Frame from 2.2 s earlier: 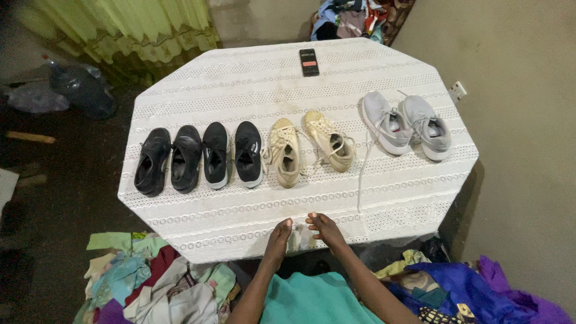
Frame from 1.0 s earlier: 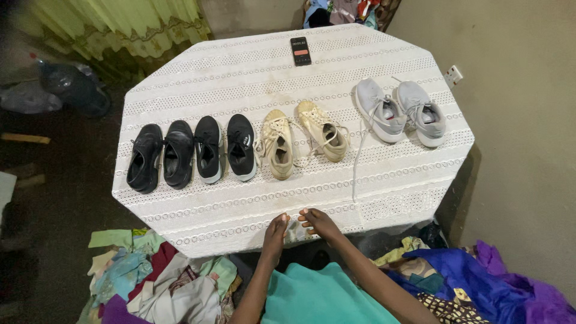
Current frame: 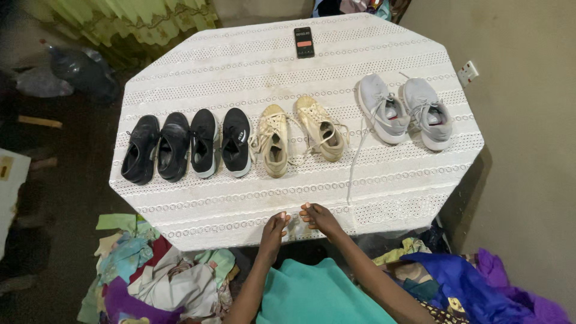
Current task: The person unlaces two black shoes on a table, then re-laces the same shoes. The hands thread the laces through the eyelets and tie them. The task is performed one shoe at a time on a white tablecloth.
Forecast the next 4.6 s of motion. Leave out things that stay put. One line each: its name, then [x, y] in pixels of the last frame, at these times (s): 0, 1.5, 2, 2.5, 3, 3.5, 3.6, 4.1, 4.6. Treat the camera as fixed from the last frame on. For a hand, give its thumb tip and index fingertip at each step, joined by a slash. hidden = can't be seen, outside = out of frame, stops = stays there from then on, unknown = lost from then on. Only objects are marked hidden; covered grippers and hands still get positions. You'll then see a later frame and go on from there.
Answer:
black sneaker with white sole: [236, 142] [236, 142] [239, 142] [238, 139] [235, 136] [232, 133] [230, 132] [234, 136] [235, 138]
black shoelace: [234, 137] [234, 137] [238, 142] [239, 139] [236, 133] [225, 125] [224, 125] [232, 138] [237, 134]
left hand: [282, 216]/[286, 214] [221, 155]/[221, 151] [222, 139]/[222, 134] [221, 136]/[221, 125] [221, 120]/[220, 118] [208, 104]/[207, 103] [208, 106]/[207, 106] [216, 132]/[214, 122] [227, 131]/[225, 128]
right hand: [307, 205]/[302, 209] [239, 157]/[244, 156] [235, 133]/[236, 134] [234, 128]/[240, 133] [229, 137]/[237, 122] [225, 132]/[232, 125] [223, 132]/[231, 125] [221, 126]/[228, 129] [222, 110]/[221, 107]

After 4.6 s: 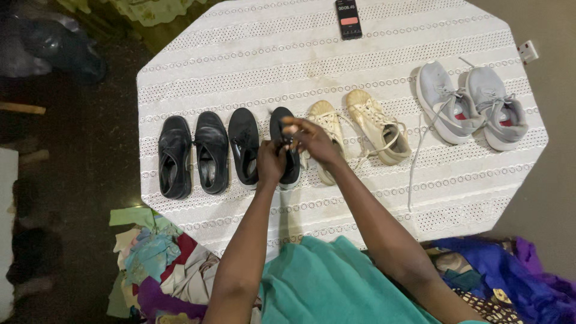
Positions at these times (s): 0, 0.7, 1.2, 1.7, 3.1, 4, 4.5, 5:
black shoelace: [286, 141] [277, 149] [277, 145] [273, 149] [283, 146] [281, 135] [280, 134] [293, 142]
left hand: [284, 147]/[280, 142] [279, 154]/[270, 147] [273, 147]/[271, 149] [268, 157]/[268, 160] [283, 150]/[279, 144] [276, 135]/[274, 130] [277, 127]/[277, 121] [253, 129]/[249, 118]
right hand: [292, 133]/[287, 126] [282, 148]/[283, 143] [285, 149]/[280, 136] [280, 147]/[280, 141] [279, 149]/[285, 145] [284, 139]/[284, 137] [281, 142]/[279, 139] [323, 122]/[320, 112]

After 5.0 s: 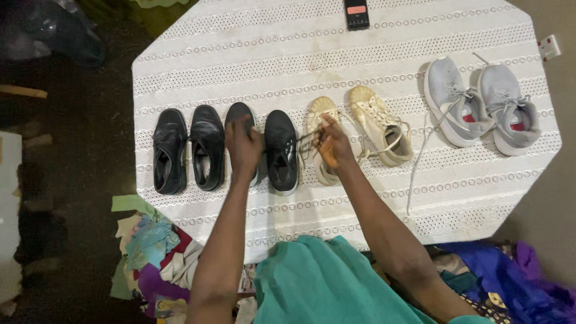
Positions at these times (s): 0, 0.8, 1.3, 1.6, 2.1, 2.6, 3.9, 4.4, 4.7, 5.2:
black shoelace: [292, 144] [287, 159] [279, 157] [271, 156] [274, 160] [280, 155] [281, 158] [280, 154] [281, 159] [279, 160]
left hand: [252, 130]/[248, 118] [281, 160]/[278, 154] [276, 153]/[275, 155] [258, 137]/[261, 134] [270, 165]/[271, 160] [278, 161]/[277, 157] [283, 163]/[278, 156] [275, 157]/[271, 146] [274, 161]/[275, 154] [275, 157]/[274, 154]
right hand: [325, 124]/[322, 112] [300, 151]/[300, 143] [286, 158]/[290, 157] [281, 162]/[286, 153] [280, 159]/[284, 155] [284, 156]/[285, 153] [288, 163]/[290, 153] [290, 167]/[290, 157] [289, 165]/[291, 157] [283, 162]/[287, 155]

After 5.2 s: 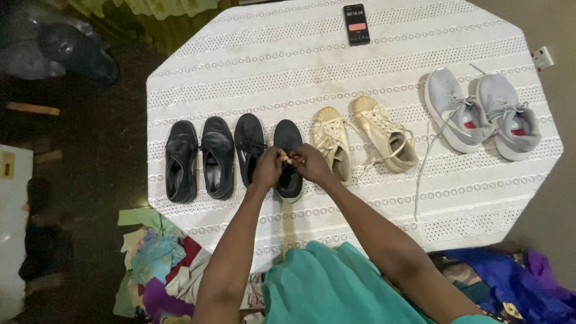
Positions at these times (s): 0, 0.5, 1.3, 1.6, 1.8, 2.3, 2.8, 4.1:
left hand: [283, 156]/[282, 154] [284, 156]/[282, 153] [236, 150]/[235, 141] [233, 160]/[221, 152] [275, 163]/[258, 145] [282, 169]/[275, 160] [291, 170]/[290, 162] [276, 160]/[276, 157]
right hand: [291, 161]/[294, 154] [291, 159]/[290, 154] [331, 136]/[328, 132] [335, 128]/[342, 119] [307, 153]/[317, 133] [302, 167]/[302, 148] [300, 171]/[300, 155] [293, 164]/[297, 165]

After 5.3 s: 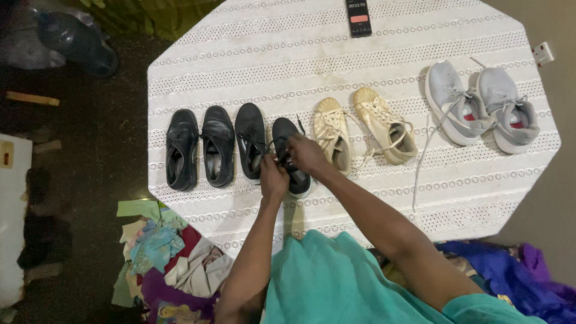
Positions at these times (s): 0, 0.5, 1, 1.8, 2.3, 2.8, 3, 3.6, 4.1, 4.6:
black shoelace: [286, 150] [303, 138] [301, 151] [294, 148] [288, 149] [268, 156] [277, 155] [289, 151] [291, 150] [295, 143]
left hand: [281, 167]/[275, 156] [281, 175]/[281, 153] [284, 164]/[283, 148] [286, 163]/[289, 150] [281, 141]/[285, 145] [256, 132]/[252, 141] [279, 160]/[268, 147] [283, 171]/[278, 156] [282, 147]/[280, 146] [294, 138]/[294, 139]
right hand: [295, 151]/[290, 145] [318, 116]/[319, 111] [305, 143]/[316, 118] [301, 165]/[300, 151] [304, 164]/[304, 149] [303, 163]/[303, 147] [301, 163]/[302, 145] [296, 143]/[299, 142] [300, 150]/[300, 142] [298, 139]/[295, 143]

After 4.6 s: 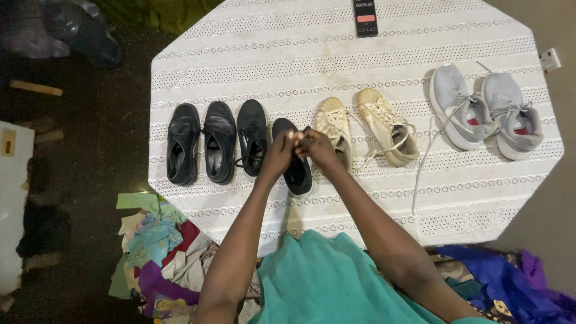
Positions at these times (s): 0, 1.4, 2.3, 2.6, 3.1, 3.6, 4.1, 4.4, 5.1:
black shoelace: [295, 140] [286, 147] [287, 137] [276, 137] [278, 143] [288, 139] [292, 139] [295, 137] [273, 163]
left hand: [295, 136]/[294, 136] [281, 137]/[280, 137] [284, 139]/[286, 138] [263, 121]/[271, 121] [281, 159]/[270, 144] [283, 156]/[274, 146] [286, 133]/[287, 130] [299, 122]/[297, 119] [302, 179]/[300, 179]
right hand: [299, 136]/[296, 140] [305, 160]/[304, 143] [289, 128]/[288, 123] [287, 153]/[284, 146] [287, 146]/[281, 131] [298, 129]/[298, 127] [298, 143]/[299, 138] [292, 151]/[291, 146] [302, 153]/[310, 141]

